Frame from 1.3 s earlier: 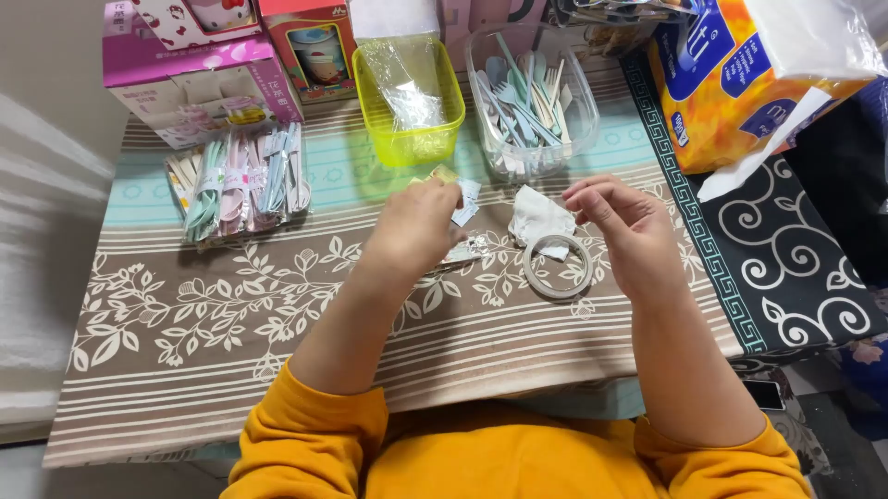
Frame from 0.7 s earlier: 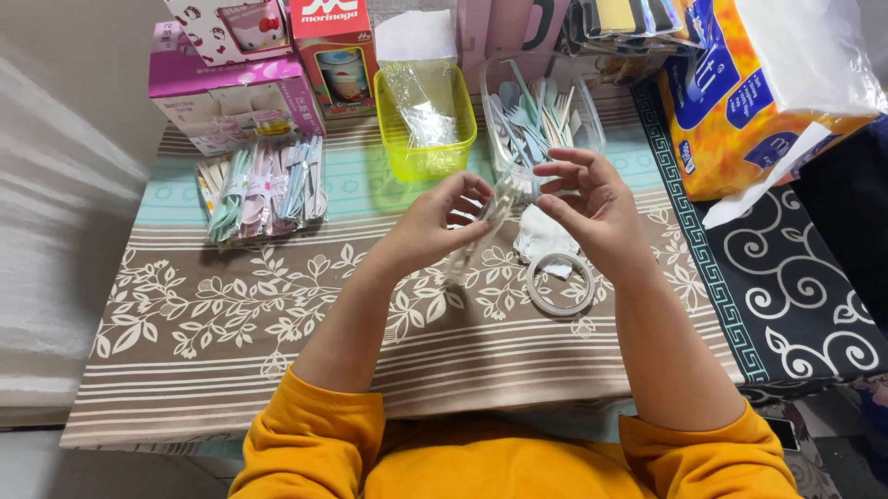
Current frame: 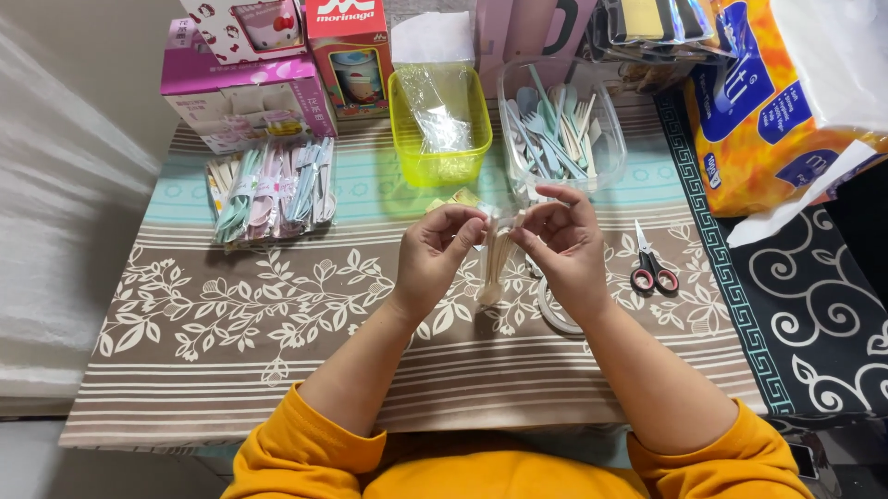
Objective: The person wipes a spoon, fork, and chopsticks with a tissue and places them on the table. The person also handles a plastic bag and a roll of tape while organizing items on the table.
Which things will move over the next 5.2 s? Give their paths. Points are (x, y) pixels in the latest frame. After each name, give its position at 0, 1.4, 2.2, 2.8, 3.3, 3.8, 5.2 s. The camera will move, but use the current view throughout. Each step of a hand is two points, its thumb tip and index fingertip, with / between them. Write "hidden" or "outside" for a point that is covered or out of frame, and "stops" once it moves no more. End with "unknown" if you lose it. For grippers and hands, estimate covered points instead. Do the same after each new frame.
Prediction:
beige cutlery set in a clear sleeve: (494, 258) (470, 235) (470, 232) (474, 229) (472, 228) (472, 225) (481, 232)
left hand: (480, 222)/(484, 215) (459, 201)/(459, 183) (461, 187)/(461, 173) (460, 181)/(465, 165) (455, 180)/(463, 177) (464, 181)/(462, 175) (476, 198)/(477, 180)
right hand: (508, 234)/(536, 188) (488, 196)/(492, 132) (492, 181)/(503, 126) (493, 175)/(513, 108) (498, 180)/(514, 110) (506, 179)/(507, 118) (507, 207)/(501, 205)

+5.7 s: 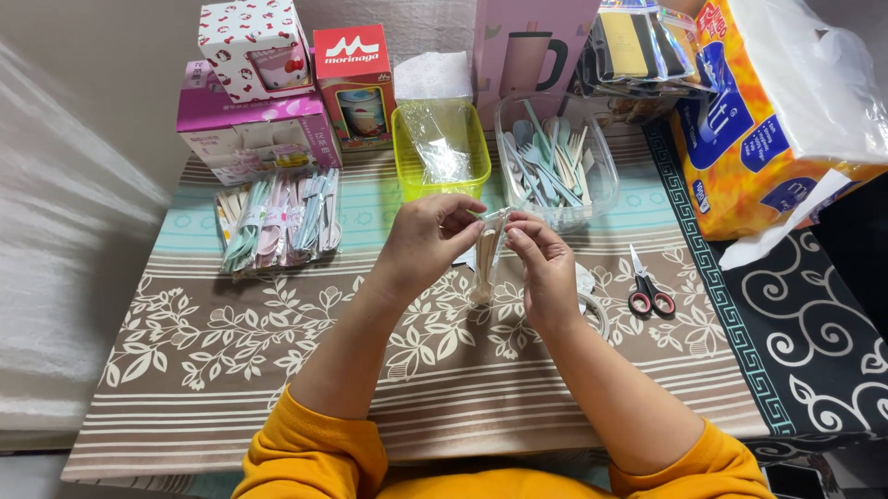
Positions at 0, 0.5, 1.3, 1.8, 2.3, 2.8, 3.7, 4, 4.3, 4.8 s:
beige cutlery set in a clear sleeve: (486, 258) (492, 264) (486, 264) (484, 268) (482, 254) (509, 248) (470, 257) (461, 216) (493, 252) (465, 276)
left hand: (483, 226)/(484, 209) (495, 239)/(499, 221) (486, 239)/(492, 225) (479, 233)/(485, 218) (478, 219)/(477, 212) (504, 267)/(505, 239) (476, 219)/(475, 205) (424, 191)/(414, 182) (466, 251)/(464, 222) (478, 237)/(476, 219)
right hand: (511, 228)/(506, 227) (507, 230)/(513, 234) (501, 229)/(514, 221) (500, 238)/(501, 219) (466, 259)/(475, 253) (524, 246)/(492, 236) (468, 272)/(469, 246) (503, 239)/(504, 216) (509, 235)/(534, 189) (468, 261)/(484, 260)

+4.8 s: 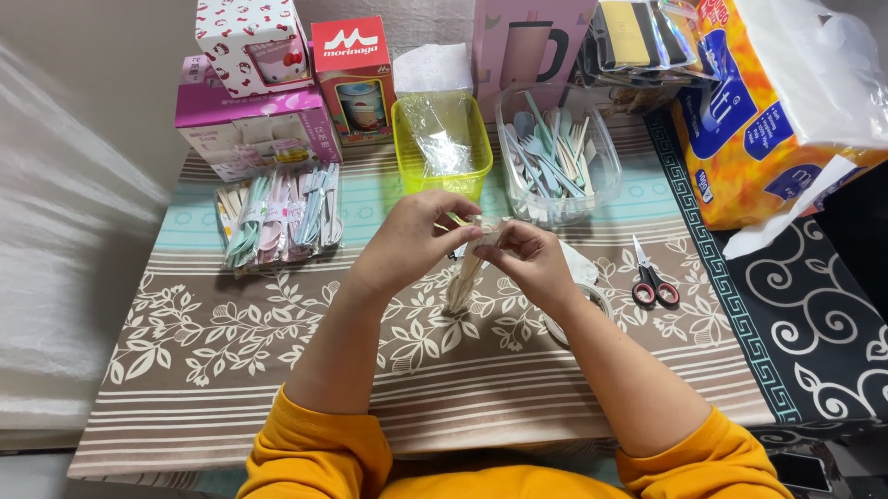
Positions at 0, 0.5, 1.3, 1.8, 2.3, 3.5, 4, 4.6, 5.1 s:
beige cutlery set in a clear sleeve: (469, 268) (472, 249) (472, 213) (485, 259) (465, 251) (503, 227) (476, 270) (461, 259) (459, 254)
left hand: (481, 228)/(479, 210) (478, 231)/(465, 190) (420, 225)/(415, 205) (473, 221)/(471, 186) (455, 209)/(460, 200) (443, 259)/(441, 244) (486, 237)/(489, 200) (456, 215)/(462, 201) (460, 202)/(458, 179)
right hand: (471, 252)/(487, 252) (463, 263)/(476, 264) (508, 219)/(518, 197) (481, 248)/(495, 229) (453, 282)/(458, 284) (531, 204)/(548, 176) (478, 258)/(497, 213) (450, 299)/(457, 286) (448, 287)/(456, 284)

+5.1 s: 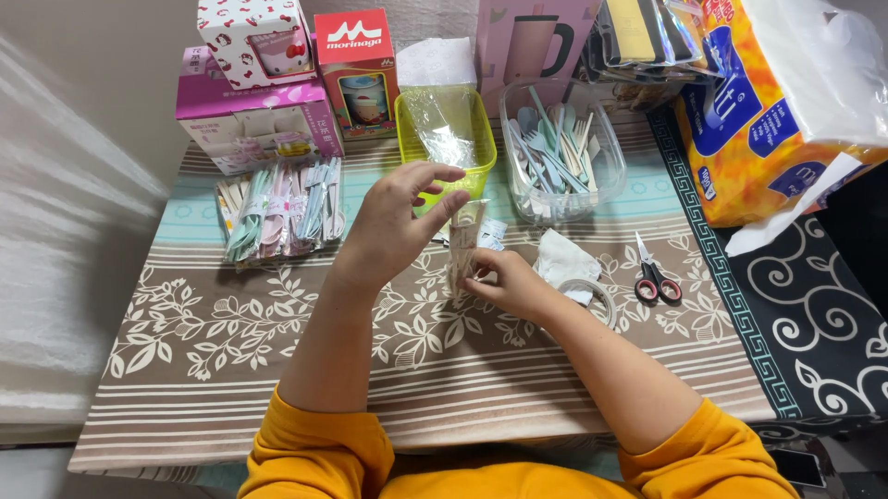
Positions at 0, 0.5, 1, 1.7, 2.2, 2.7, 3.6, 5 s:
beige cutlery set in a clear sleeve: (463, 249) (467, 229) (466, 262) (455, 250) (445, 199) (440, 192) (471, 216) (497, 329)
left hand: (468, 196)/(465, 173) (411, 221)/(413, 200) (481, 223)/(483, 209) (448, 198)/(443, 178) (401, 153)/(400, 148) (381, 149)/(384, 152) (400, 175)/(402, 184) (459, 358)/(461, 339)
right hand: (452, 283)/(459, 279) (510, 220)/(521, 191) (464, 256)/(474, 230) (444, 280)/(457, 289) (481, 235)/(480, 224) (498, 221)/(500, 206) (548, 225)/(544, 215) (542, 341)/(541, 318)

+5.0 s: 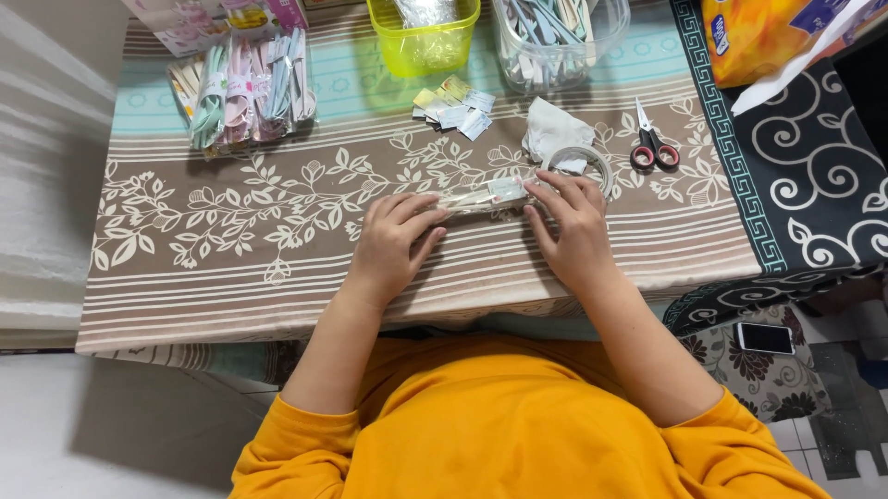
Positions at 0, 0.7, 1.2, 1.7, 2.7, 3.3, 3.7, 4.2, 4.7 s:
beige cutlery set in a clear sleeve: (481, 198) (470, 214) (475, 215) (432, 161) (232, 40) (260, 70) stops
left hand: (443, 232)/(445, 214) (435, 225)/(429, 216) (436, 232)/(437, 212) (391, 200)/(386, 184) (234, 96)/(220, 91) (292, 125)/(270, 92) (268, 135)/(256, 111) (311, 142)/(282, 108) (303, 132)/(284, 105)
right hand: (529, 207)/(527, 184) (522, 215)/(520, 197) (524, 218)/(535, 178) (526, 215)/(540, 171) (522, 218)/(529, 179) (520, 220)/(526, 182) (518, 221)/(523, 184) (519, 222)/(518, 201) (521, 217)/(519, 207)

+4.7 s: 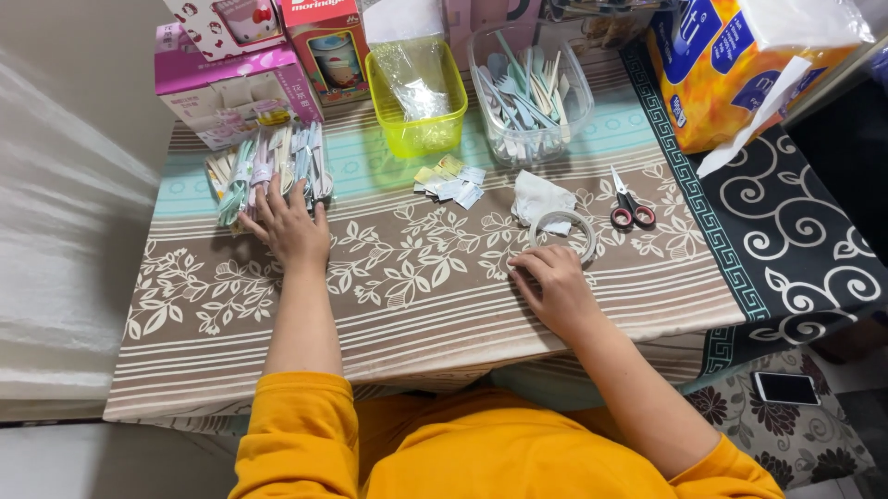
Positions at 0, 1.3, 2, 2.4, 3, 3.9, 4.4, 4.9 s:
empty clear plastic bag: hidden hidden hidden hidden hidden (401, 234) (419, 247) (431, 247)
left hand: (319, 206)/(303, 185) (326, 203)/(324, 190) (360, 209)/(362, 194) (422, 101)/(421, 85) (396, 86)/(393, 59) (432, 251)/(426, 224) (450, 244)/(417, 207) (412, 215)/(408, 193)
right hand: (514, 273)/(511, 264) (505, 274)/(504, 268) (504, 275)/(503, 270) (501, 278)/(498, 270) (500, 275)/(498, 267) (500, 276)/(500, 271) (504, 278)/(502, 273) (549, 161)/(545, 156)

